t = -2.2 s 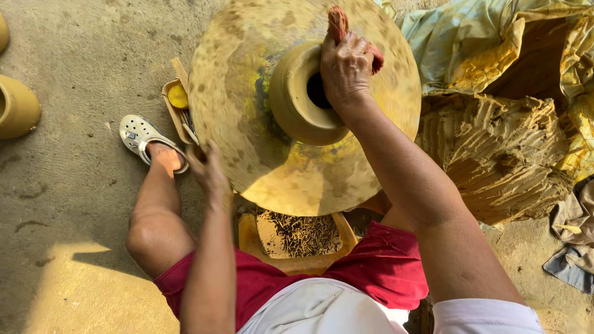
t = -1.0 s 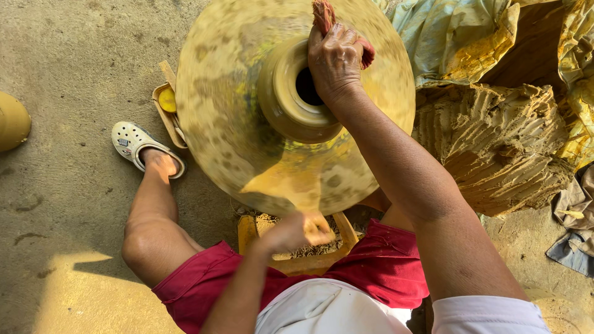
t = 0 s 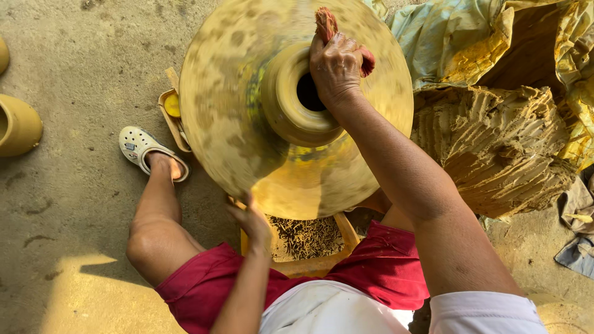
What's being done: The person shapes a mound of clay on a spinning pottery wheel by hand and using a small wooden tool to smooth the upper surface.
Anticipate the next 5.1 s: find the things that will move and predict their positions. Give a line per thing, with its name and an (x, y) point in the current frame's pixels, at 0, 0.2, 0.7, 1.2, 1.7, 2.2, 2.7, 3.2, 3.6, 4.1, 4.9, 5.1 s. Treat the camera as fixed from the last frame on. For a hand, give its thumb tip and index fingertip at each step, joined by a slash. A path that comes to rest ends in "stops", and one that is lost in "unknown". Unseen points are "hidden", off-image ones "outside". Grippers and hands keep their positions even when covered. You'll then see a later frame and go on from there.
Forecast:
left hand: (248, 186)/(223, 185) (223, 167)/(193, 168) (334, 231)/(334, 229) (340, 245)/(341, 232) (212, 114)/(205, 110) (339, 243)/(331, 233) (291, 195)/(283, 180) (293, 217)/(288, 208) (335, 246)/(333, 230) (207, 153)/(197, 154) (300, 213)/(297, 195) (185, 108)/(179, 102)

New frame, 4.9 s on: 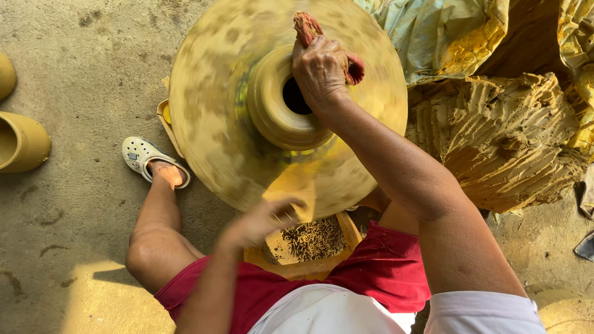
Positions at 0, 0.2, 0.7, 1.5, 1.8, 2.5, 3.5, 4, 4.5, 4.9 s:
left hand: (297, 219)/(294, 200) (177, 119)/(172, 114) (337, 253)/(337, 236) (251, 189)/(251, 187) (337, 241)/(337, 230) (341, 248)/(339, 235) (167, 113)/(154, 110) (347, 249)/(343, 239) (181, 124)/(177, 120) (338, 248)/(342, 239)

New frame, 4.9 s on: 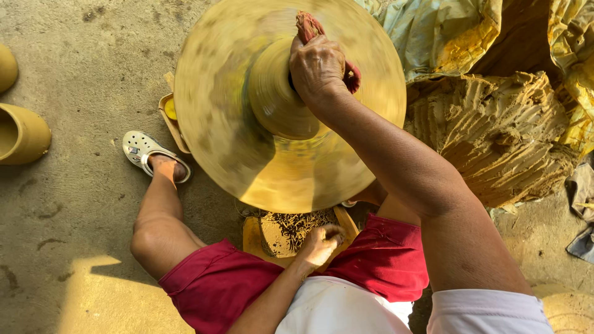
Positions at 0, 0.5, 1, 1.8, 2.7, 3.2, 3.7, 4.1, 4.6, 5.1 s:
round pottery wheel: (290, 97) (287, 94) (290, 96) (289, 93) (291, 91) (293, 89) (260, 98) (303, 104) (299, 105) (306, 104)
narrow-necked clay pot: (290, 88) (288, 85) (290, 87) (288, 84) (292, 81) (296, 84) (251, 82) (294, 94) (299, 97) (305, 92)
red cloth rag: (321, 38) (319, 38) (317, 38) (322, 34) (329, 30) (328, 11) outside (494, 250) (478, 256) (478, 256)
left hand: (338, 240)/(341, 230) (338, 240)/(336, 227) (339, 240)/(335, 228) (338, 241)/(336, 229) (340, 239)/(336, 227) (335, 236)/(336, 225) (305, 244)/(303, 230) (322, 250)/(322, 239) (336, 252)/(334, 238) (346, 251)/(343, 237)
right hand: (312, 55)/(309, 31) (310, 58)/(310, 35) (305, 61)/(308, 38) (304, 63)/(310, 38) (306, 70)/(316, 45) (305, 56)/(327, 27) outside (548, 241)/(553, 235) (484, 165)/(515, 144) (492, 162)/(491, 145)

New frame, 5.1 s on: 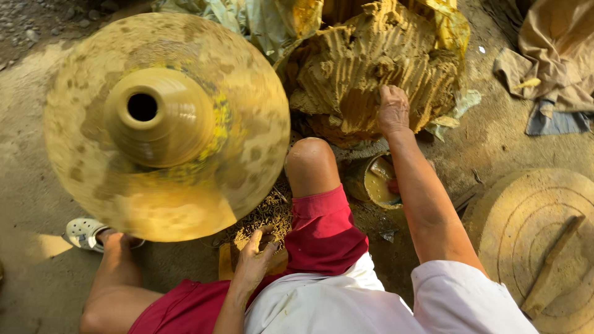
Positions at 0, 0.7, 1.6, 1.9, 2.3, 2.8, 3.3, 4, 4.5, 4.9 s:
round pottery wheel: (167, 126) (162, 128) (64, 165) stops
narrow-necked clay pot: (159, 117) (169, 108) (92, 128) stops
small piece of clay: (390, 85) (391, 87) (164, 155) (158, 138) (172, 155) (168, 161) (166, 169) (159, 172) (176, 172) (160, 168)
left hand: (275, 243)/(272, 230) (104, 192)/(77, 189) (161, 171)/(144, 143) (168, 150)/(152, 130) (181, 165)/(161, 147) (170, 176)/(143, 156) (173, 179)/(129, 161) (154, 174)/(148, 161) (164, 180)/(157, 161) (155, 180)/(161, 168)
right hand: (391, 104)/(382, 91) (372, 92)/(382, 80) (178, 153)/(166, 133) (170, 135)/(167, 121) (175, 141)/(167, 135) (176, 156)/(165, 141) (176, 163)/(157, 148) (174, 169)/(160, 149) (179, 158)/(167, 151) (173, 170)/(157, 138)

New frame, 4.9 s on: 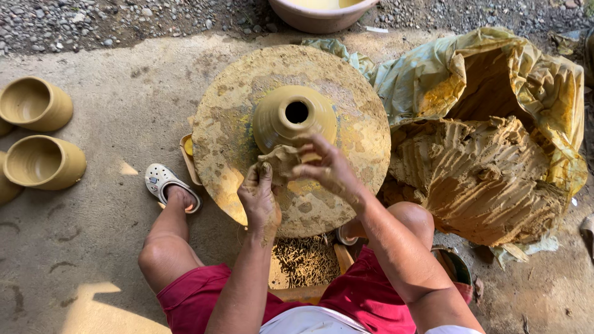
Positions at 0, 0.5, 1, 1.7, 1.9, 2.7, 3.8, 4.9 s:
small piece of clay: (281, 162) (283, 166) (281, 167) (287, 170) (292, 174) (287, 177) (291, 160) (298, 98)
left hand: (272, 169)/(277, 162) (284, 168)/(275, 147) (268, 172)/(266, 156) (276, 169)/(265, 153) (283, 168)/(277, 155) (276, 170)/(279, 162) (285, 166)/(274, 151) (288, 95)/(281, 90)
right hand: (294, 169)/(293, 139) (297, 167)/(292, 148) (294, 168)/(289, 146) (292, 163)/(288, 149) (291, 167)/(286, 155) (300, 185)/(286, 156) (385, 152)/(382, 135) (313, 94)/(314, 87)

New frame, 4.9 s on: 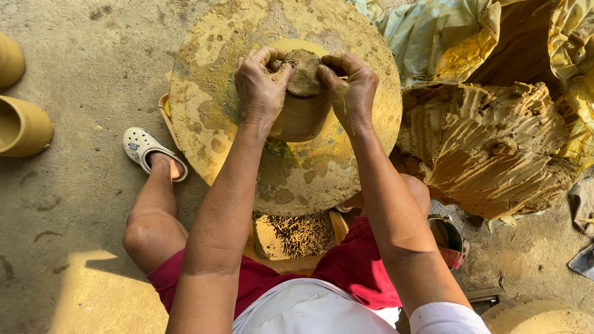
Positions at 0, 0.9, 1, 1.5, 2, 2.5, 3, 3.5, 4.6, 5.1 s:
left hand: (290, 68)/(280, 60) (226, 125)/(193, 101) (229, 129)/(197, 100) (239, 141)/(208, 118) (276, 175)/(262, 147) (332, 208)/(314, 178) (323, 209)/(302, 178) (322, 209)/(303, 179) stops
right hand: (322, 69)/(324, 59) (319, 113)/(319, 111) (320, 110)/(318, 103) (306, 113)/(303, 104) (305, 117)/(304, 114) (313, 120)/(310, 112) (308, 116)/(313, 100) (309, 119)/(310, 100) (305, 127)/(302, 118) (313, 133)/(310, 121)

